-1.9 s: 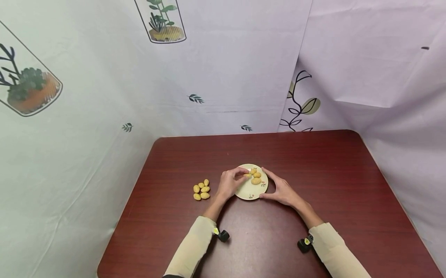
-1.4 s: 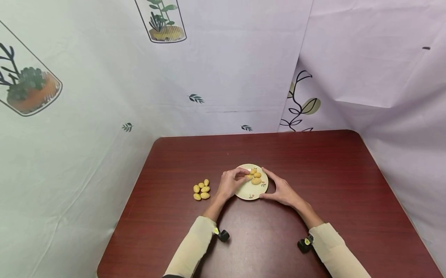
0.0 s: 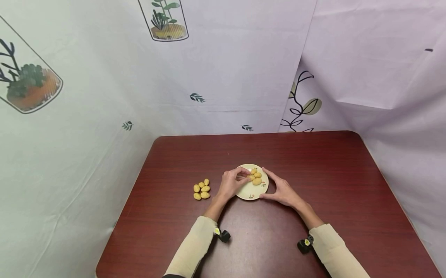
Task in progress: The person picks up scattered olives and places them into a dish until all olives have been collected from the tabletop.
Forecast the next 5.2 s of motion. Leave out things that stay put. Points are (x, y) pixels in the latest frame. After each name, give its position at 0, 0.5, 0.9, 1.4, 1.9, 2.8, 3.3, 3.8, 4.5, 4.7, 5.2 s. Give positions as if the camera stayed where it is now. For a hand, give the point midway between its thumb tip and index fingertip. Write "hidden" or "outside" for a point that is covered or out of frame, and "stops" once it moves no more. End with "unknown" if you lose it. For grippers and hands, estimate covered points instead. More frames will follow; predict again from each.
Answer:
yellow olive: (197, 188) (197, 188) (197, 188) (197, 188) (197, 188) (197, 188) (197, 187) (193, 187) (194, 178) (196, 174) (210, 166)
left hand: (248, 178) (245, 176) (235, 169) (217, 166) (199, 175) (195, 187) (195, 187) (191, 187) (191, 178) (193, 175) (207, 166)

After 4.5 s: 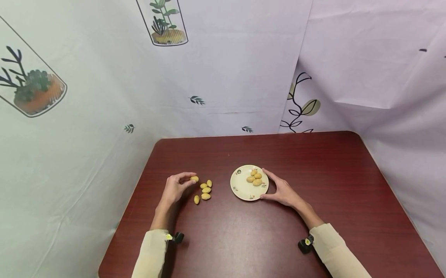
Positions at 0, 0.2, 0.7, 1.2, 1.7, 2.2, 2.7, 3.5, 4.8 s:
yellow olive: (194, 179) (197, 175) (211, 167) (226, 164) (236, 166) (242, 170) (245, 173) stops
left hand: (191, 180) (194, 176) (207, 167) (223, 165) (233, 167) (241, 171) (244, 172) (245, 174) (234, 167)

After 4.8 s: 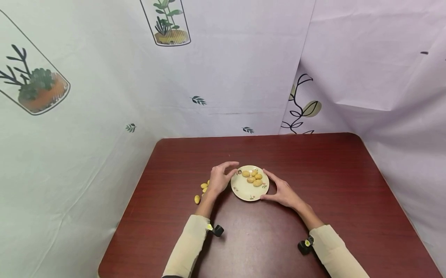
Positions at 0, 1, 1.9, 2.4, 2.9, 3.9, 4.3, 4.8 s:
yellow olive: (204, 185) (204, 185) (204, 185) (204, 186) (204, 186) (205, 178) (212, 173) (222, 170)
left hand: (235, 168) (207, 173) (201, 185) (202, 187) (202, 187) (202, 178) (210, 174) (220, 171)

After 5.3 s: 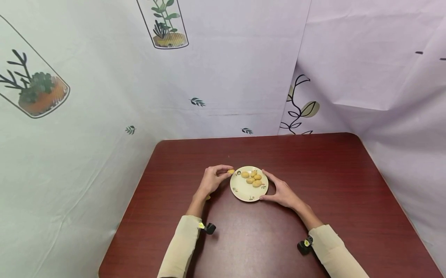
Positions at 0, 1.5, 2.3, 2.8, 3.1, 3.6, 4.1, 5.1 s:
yellow olive: (231, 171) (243, 177) stops
left hand: (229, 173) (241, 178) (241, 178) (241, 179) (240, 178) (231, 171) (216, 171) (206, 182)

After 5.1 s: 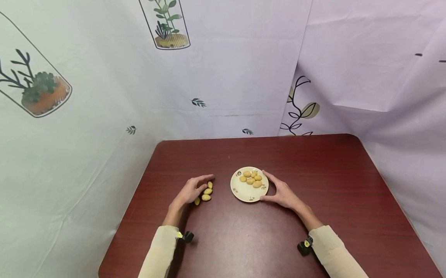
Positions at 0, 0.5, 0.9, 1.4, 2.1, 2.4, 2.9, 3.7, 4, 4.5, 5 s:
yellow olive: (210, 185) (210, 185) (210, 186) (211, 186) (212, 182) (218, 179) (234, 179) (249, 183) (252, 185) (256, 188) (258, 190)
left hand: (207, 182) (208, 184) (209, 186) (210, 187) (210, 182) (217, 180) (233, 179) (249, 185) (252, 187) (257, 189) (258, 191)

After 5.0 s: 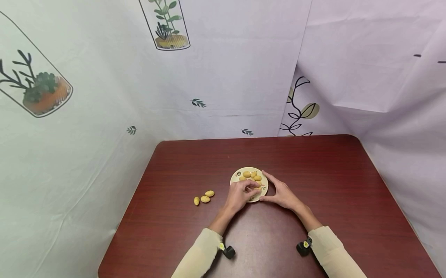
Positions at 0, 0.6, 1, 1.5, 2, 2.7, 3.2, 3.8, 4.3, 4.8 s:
left hand: (258, 191) (260, 193) (260, 193) (261, 192) (258, 190) (238, 181) (219, 182) (208, 189) (208, 192) (209, 193)

